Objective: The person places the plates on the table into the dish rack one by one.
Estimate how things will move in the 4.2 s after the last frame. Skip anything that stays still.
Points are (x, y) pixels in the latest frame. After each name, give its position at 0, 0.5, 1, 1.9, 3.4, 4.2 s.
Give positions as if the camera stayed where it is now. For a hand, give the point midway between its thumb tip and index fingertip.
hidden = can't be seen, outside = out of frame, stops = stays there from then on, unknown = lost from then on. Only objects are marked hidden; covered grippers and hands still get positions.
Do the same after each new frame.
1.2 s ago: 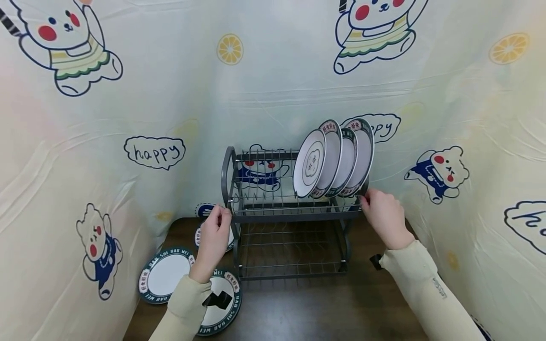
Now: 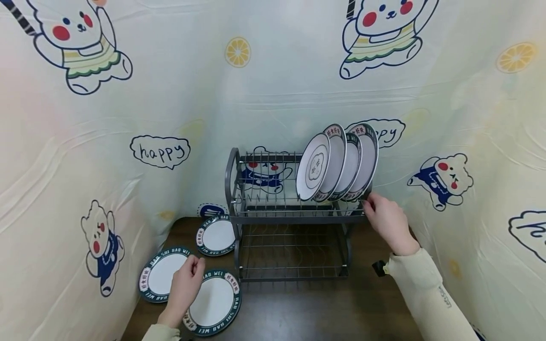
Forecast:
left hand: (193, 264) (179, 288) (176, 302) (170, 306) (175, 307) (174, 301)

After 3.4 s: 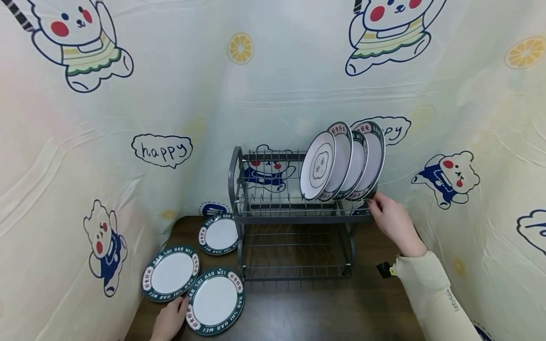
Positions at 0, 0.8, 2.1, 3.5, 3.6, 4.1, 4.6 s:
white plate with green lettered rim: (215, 301) (214, 300) (202, 282) (197, 265) (196, 265) (192, 258) (191, 254)
left hand: (179, 306) (178, 300) (160, 291) (151, 278) (150, 278) (146, 273) (143, 268)

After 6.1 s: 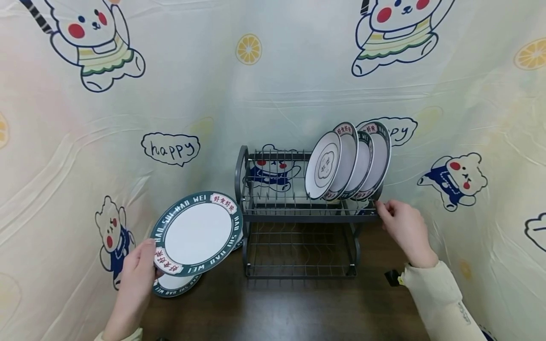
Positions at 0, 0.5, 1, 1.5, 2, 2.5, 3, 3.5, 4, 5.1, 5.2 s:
white plate with green lettered rim: (198, 234) (207, 234) (222, 235) (246, 236) (266, 234) (284, 236) (289, 234) (301, 217) (315, 182) (318, 151) (316, 152)
left hand: (147, 247) (156, 245) (174, 240) (197, 236) (220, 229) (236, 230) (243, 226) (230, 217) (226, 213) (232, 211) (232, 211)
right hand: (374, 212) (369, 220) (353, 224) (329, 226) (313, 231) (314, 236) (322, 236) (336, 219) (348, 185) (333, 156) (330, 156)

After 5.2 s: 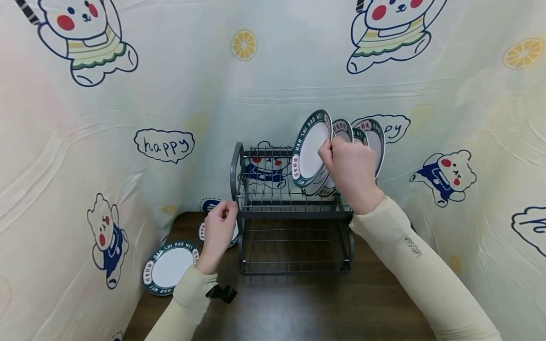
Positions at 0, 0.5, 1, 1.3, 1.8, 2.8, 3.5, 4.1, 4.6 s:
white plate with green lettered rim: (312, 149) (309, 156) (304, 159) stops
right hand: (326, 153) (317, 157) (311, 161) (310, 161) (306, 160) (311, 164) (316, 171) (334, 186) (354, 194)

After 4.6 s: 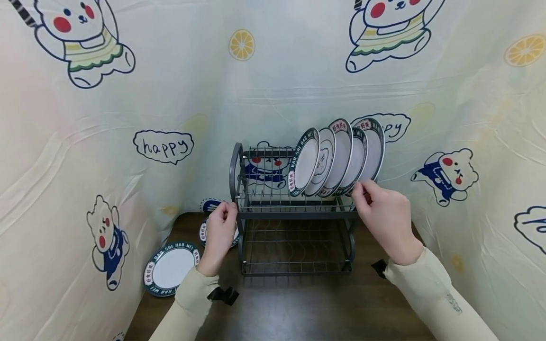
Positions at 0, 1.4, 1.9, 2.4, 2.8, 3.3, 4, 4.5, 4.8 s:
left hand: (227, 210) (227, 211) (222, 214) (202, 224) (188, 235) (166, 252) (152, 270) (147, 284) (145, 290)
right hand: (353, 194) (370, 203) (367, 204) stops

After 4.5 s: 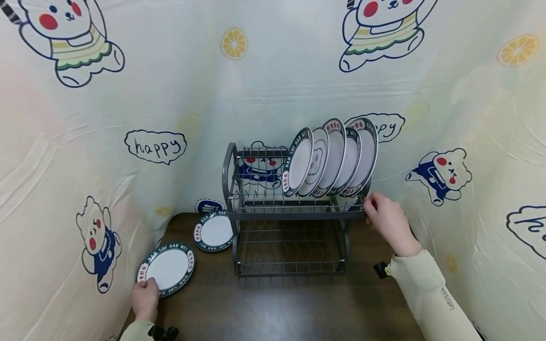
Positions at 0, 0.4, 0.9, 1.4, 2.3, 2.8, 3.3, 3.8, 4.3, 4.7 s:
white plate with green lettered rim: (166, 269) (166, 269) (166, 269) (166, 269) (166, 270) (166, 271) (164, 271) (160, 268) (164, 258) (170, 252)
left hand: (139, 286) (138, 292) (134, 297) (134, 300) (137, 298) (137, 296) (137, 296) (133, 294) (133, 284) (136, 276)

